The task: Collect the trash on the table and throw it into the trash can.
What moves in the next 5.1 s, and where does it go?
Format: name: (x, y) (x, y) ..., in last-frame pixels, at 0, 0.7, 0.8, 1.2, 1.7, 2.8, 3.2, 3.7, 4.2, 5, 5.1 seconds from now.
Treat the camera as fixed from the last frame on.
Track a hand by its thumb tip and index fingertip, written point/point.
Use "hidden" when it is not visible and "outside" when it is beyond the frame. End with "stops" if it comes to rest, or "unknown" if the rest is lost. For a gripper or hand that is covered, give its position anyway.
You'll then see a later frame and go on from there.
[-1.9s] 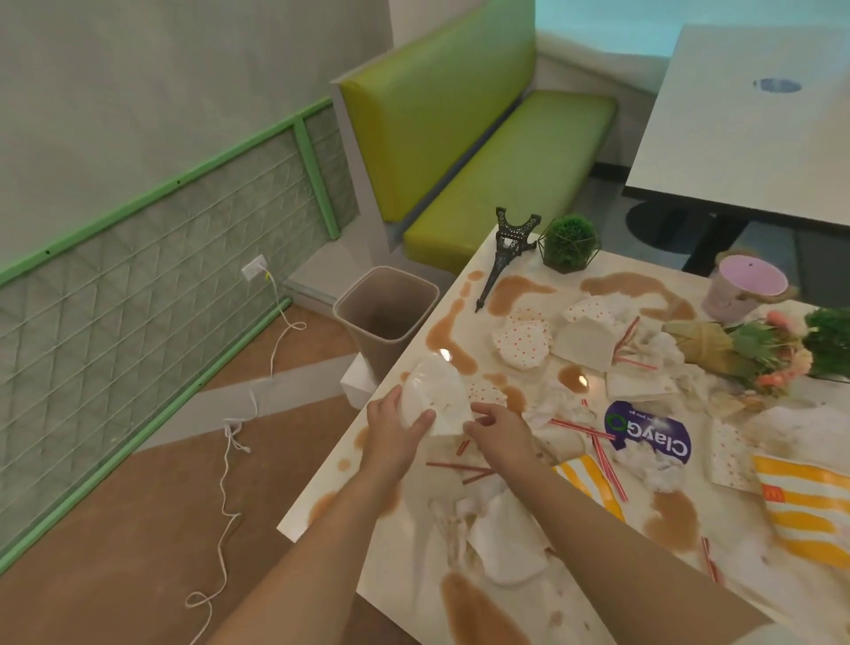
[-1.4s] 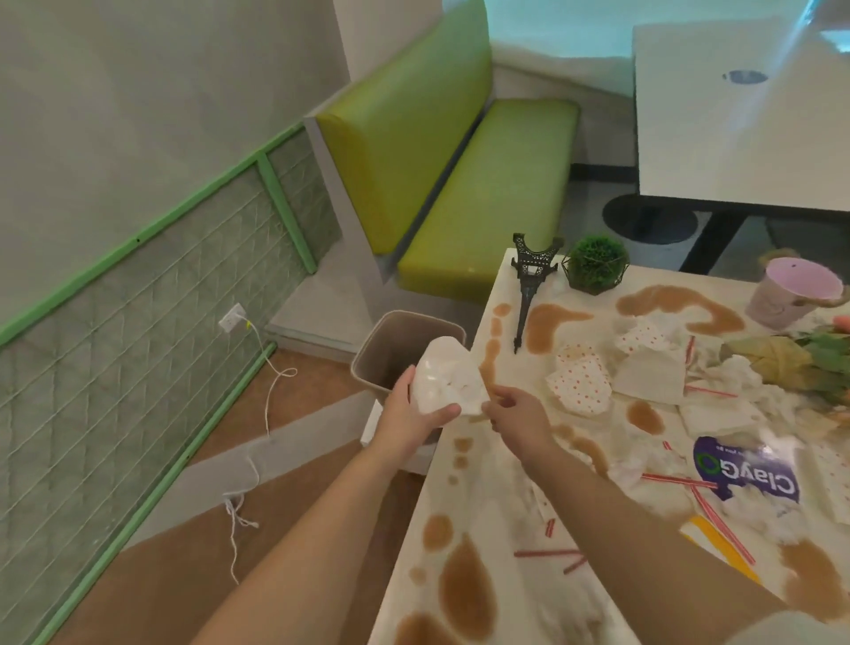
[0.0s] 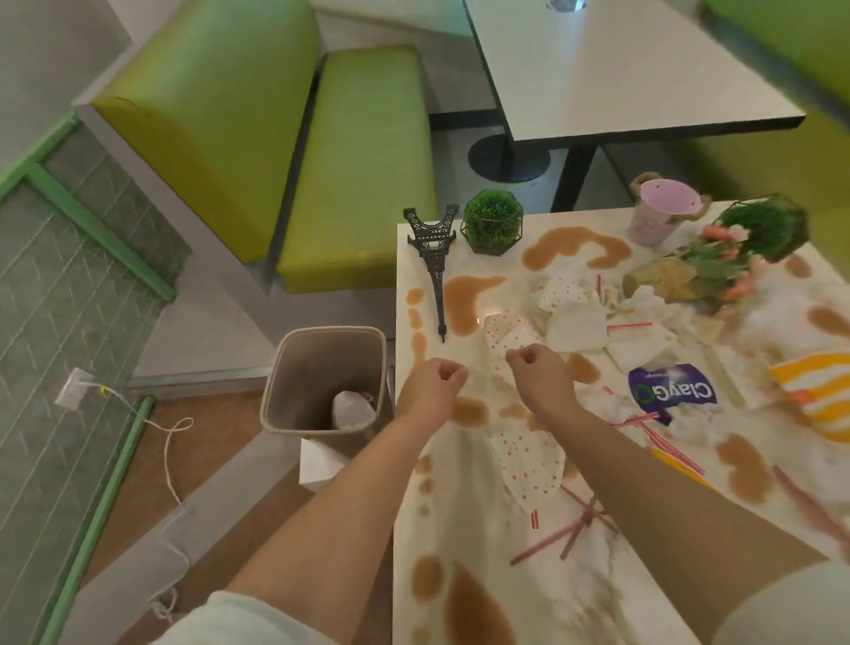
flattened polka-dot paper cup: (513, 348) (519, 354) (506, 354) (407, 375) (342, 403) hidden hidden hidden hidden hidden hidden
flattened polka-dot paper cup: (529, 463) (529, 463) (529, 463) (529, 463) (529, 463) (527, 463) (525, 456) (458, 402) (335, 379) (360, 410) (360, 410)
left hand: (464, 365)/(462, 368) (492, 353)/(488, 348) (473, 352)/(473, 346) (381, 382)/(364, 369) (319, 404)/(318, 388) (505, 471)/(481, 447) (513, 474)/(490, 456) (452, 430)/(427, 412) (317, 396)/(308, 384) (446, 437)/(453, 435) (456, 447)/(466, 444)
right hand: (514, 349)/(511, 361) (541, 355)/(554, 341) (528, 354)/(533, 346) (426, 369)/(429, 374) (362, 377)/(370, 368) (559, 446)/(563, 427) (558, 447)/(565, 450) (495, 409)/(499, 412) (408, 399)/(398, 393) (489, 450)/(480, 431) (501, 489)/(484, 450)

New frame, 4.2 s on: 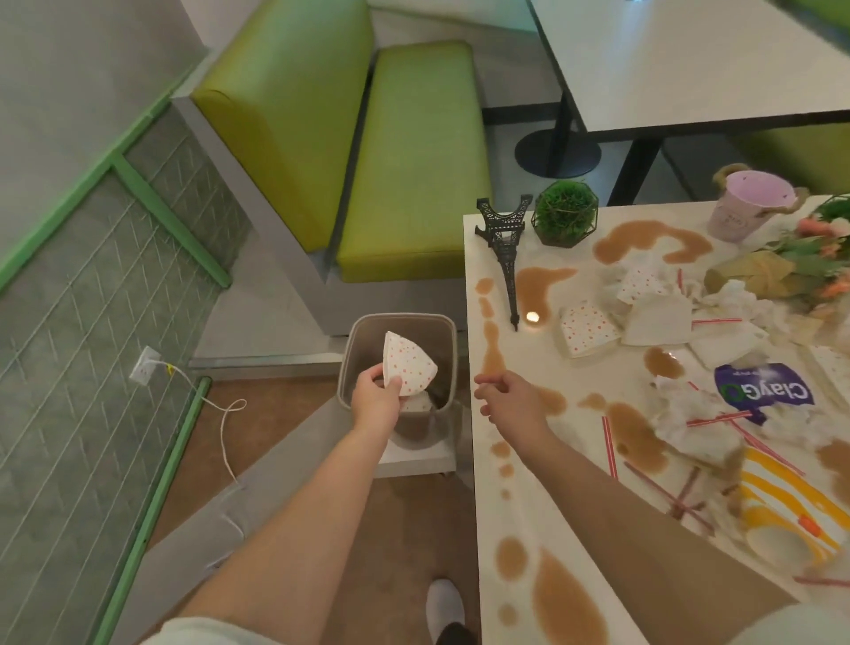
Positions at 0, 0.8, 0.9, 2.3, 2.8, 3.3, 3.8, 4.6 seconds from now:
flattened polka-dot paper cup: (408, 363) (429, 395) (429, 395) (429, 395) hidden hidden hidden hidden
red straw: (610, 448) (610, 448) (610, 448) (590, 462) (487, 378) (412, 394) hidden hidden
crumpled white tissue: hidden hidden hidden (528, 447) (439, 393) (400, 393) hidden hidden
left hand: (395, 378)/(383, 367) (525, 423)/(532, 422) (535, 434)/(544, 431) (549, 437)/(542, 464) (436, 386)/(438, 376) (400, 355)/(391, 349) (484, 341)/(486, 347) (586, 338)/(565, 295)
right hand: (487, 384)/(477, 378) (569, 439)/(557, 420) (579, 479)/(559, 440) (617, 493)/(634, 501) (501, 417)/(502, 407) (441, 371)/(433, 368) (536, 358)/(526, 346) (669, 326)/(680, 290)

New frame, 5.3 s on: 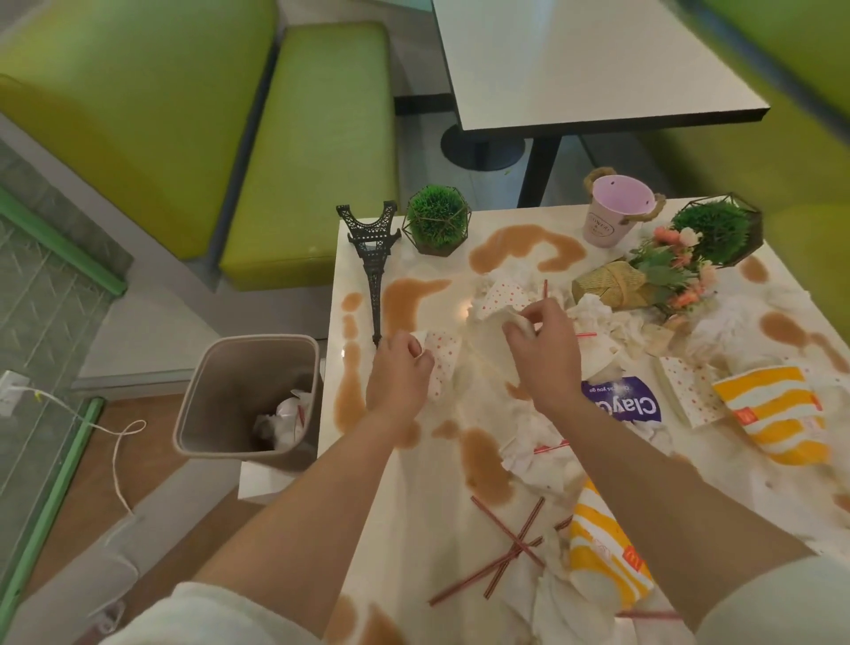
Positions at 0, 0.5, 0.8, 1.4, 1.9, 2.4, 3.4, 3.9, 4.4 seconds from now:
flattened polka-dot paper cup: (440, 362) (309, 364) (266, 403) (273, 410) (279, 415) (279, 415) (279, 415) (279, 415) hidden
flattened plain white paper cup: (502, 332) (368, 366) (315, 381) (298, 416) (298, 416) (298, 416) hidden hidden hidden
yellow-striped paper cup: (607, 552) (607, 552) (607, 552) (607, 552) (607, 552) (607, 552) (586, 518) (495, 460) (346, 395)
red straw: (481, 573) (481, 573) (481, 573) (481, 573) (481, 573) (481, 573) (469, 520) (409, 436) (270, 385)
left hand: (425, 349)/(417, 356) (262, 359)/(255, 370) (228, 387)/(201, 387) (217, 403)/(226, 407) (341, 421)/(345, 426) (473, 521)/(466, 516) (448, 542)/(465, 538) (409, 470)/(411, 468) (254, 424)/(256, 394)
right hand: (511, 323)/(520, 319) (371, 363)/(382, 366) (305, 375)/(317, 377) (261, 414)/(259, 409) (399, 435)/(396, 439) (535, 519)/(529, 500) (585, 563)/(586, 554) (510, 472)/(504, 466) (347, 403)/(348, 392)

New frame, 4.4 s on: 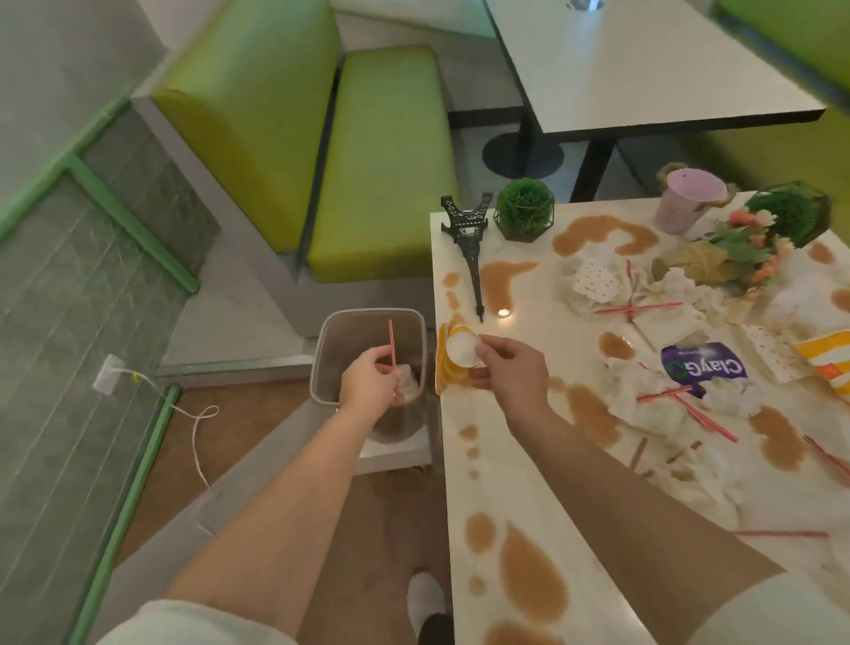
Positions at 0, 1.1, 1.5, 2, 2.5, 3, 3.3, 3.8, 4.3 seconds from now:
yellow-striped paper cup: (458, 354) (386, 384) stops
stained crumpled tissue: (691, 472) (691, 472) (691, 472) (687, 464) (684, 457) (676, 439) (633, 430) (547, 424) (427, 374)
red straw: (618, 467) (618, 467) (618, 467) (618, 467) (618, 467) (618, 467) (618, 467) (602, 461) (510, 389)
left hand: (394, 371)/(390, 348) (347, 352)/(352, 353) (447, 368)/(445, 372) (564, 434)/(558, 437) (623, 458)/(622, 458) (699, 426)/(685, 439) (633, 422)/(630, 441) (543, 414)/(539, 423) (442, 386)/(440, 392)
right hand: (483, 347)/(480, 340) (420, 365)/(412, 355) (521, 389)/(509, 381) (657, 462)/(645, 444) (701, 478)/(688, 466) (713, 438)/(719, 434) (693, 429)/(677, 440) (632, 464)/(629, 466) (523, 404)/(521, 408)

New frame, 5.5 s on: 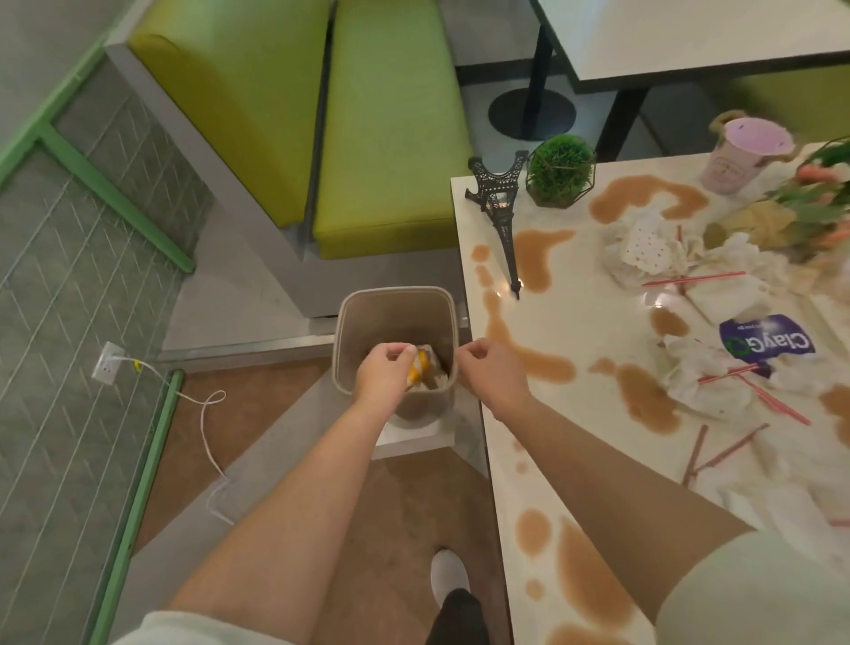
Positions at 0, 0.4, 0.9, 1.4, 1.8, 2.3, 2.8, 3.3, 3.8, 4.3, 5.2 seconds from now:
white paper napkin: (783, 554) (783, 554) (783, 554) (766, 547) (755, 501) (570, 413) (405, 331) (403, 382) (403, 382) hidden hidden
round translucent plastic lid: hidden hidden hidden (809, 535) (797, 491) (613, 406) (465, 341) (406, 351) hidden hidden hidden
crumpled white tissue: hidden hidden hidden hidden hidden hidden hidden hidden (728, 501) (728, 501) (690, 507)
stained crumpled tissue: (744, 580) (744, 580) (744, 580) (744, 580) (744, 580) (744, 580) (744, 580) (744, 580) (744, 580) (744, 580) (731, 566)
left hand: (408, 344)/(407, 346) (531, 386)/(526, 392) (712, 503)/(696, 505) (769, 545)/(761, 575) (753, 503)/(745, 511) (552, 392)/(543, 388) (399, 328)/(379, 318) (376, 342)/(378, 336) (494, 362)/(494, 370) (665, 468)/(659, 469) (691, 475)/(669, 464)
right hand: (463, 349)/(457, 351) (598, 409)/(590, 414) (797, 543)/(776, 516) (793, 541)/(801, 570) (833, 517)/outside (638, 415)/(643, 391) (484, 347)/(497, 332) (435, 345)/(442, 331) (563, 384)/(555, 396) (712, 515)/(735, 481) (744, 555)/(750, 540)

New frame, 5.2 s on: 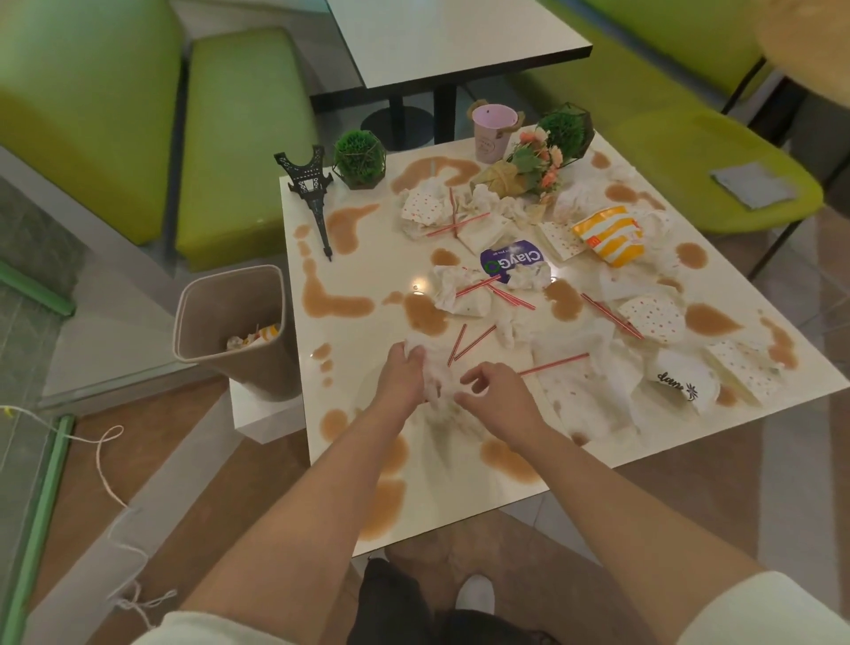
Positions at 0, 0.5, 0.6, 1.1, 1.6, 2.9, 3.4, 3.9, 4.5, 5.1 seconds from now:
crumpled white tissue: (428, 372) (370, 371) (345, 364) (218, 297) (219, 314) hidden hidden hidden hidden hidden
stained crumpled tissue: (458, 406) (429, 403) (401, 379) (278, 307) (262, 330) hidden hidden hidden hidden hidden
red straw: (457, 343) (457, 343) (457, 343) (457, 343) (457, 343) (457, 343) (456, 342) (390, 278) (214, 294) hidden
small crumpled white tissue: (513, 326) (513, 326) (513, 326) (513, 326) (513, 326) (513, 326) (517, 329) (424, 296) (276, 290) hidden
left hand: (416, 345)/(415, 347) (359, 351)/(372, 365) (335, 346)/(349, 353) (225, 295)/(210, 300) (202, 304)/(202, 304) (448, 366)/(439, 380) (441, 369)/(441, 377) (385, 302)/(384, 307) (218, 321)/(216, 314) (196, 306)/(201, 308)
right hand: (455, 391)/(462, 382) (439, 394)/(429, 394) (410, 369)/(402, 366) (268, 291)/(262, 285) (241, 306)/(241, 296) (518, 336)/(506, 328) (501, 337)/(512, 328) (421, 297)/(423, 290) (272, 289)/(280, 284) (238, 313)/(235, 303)

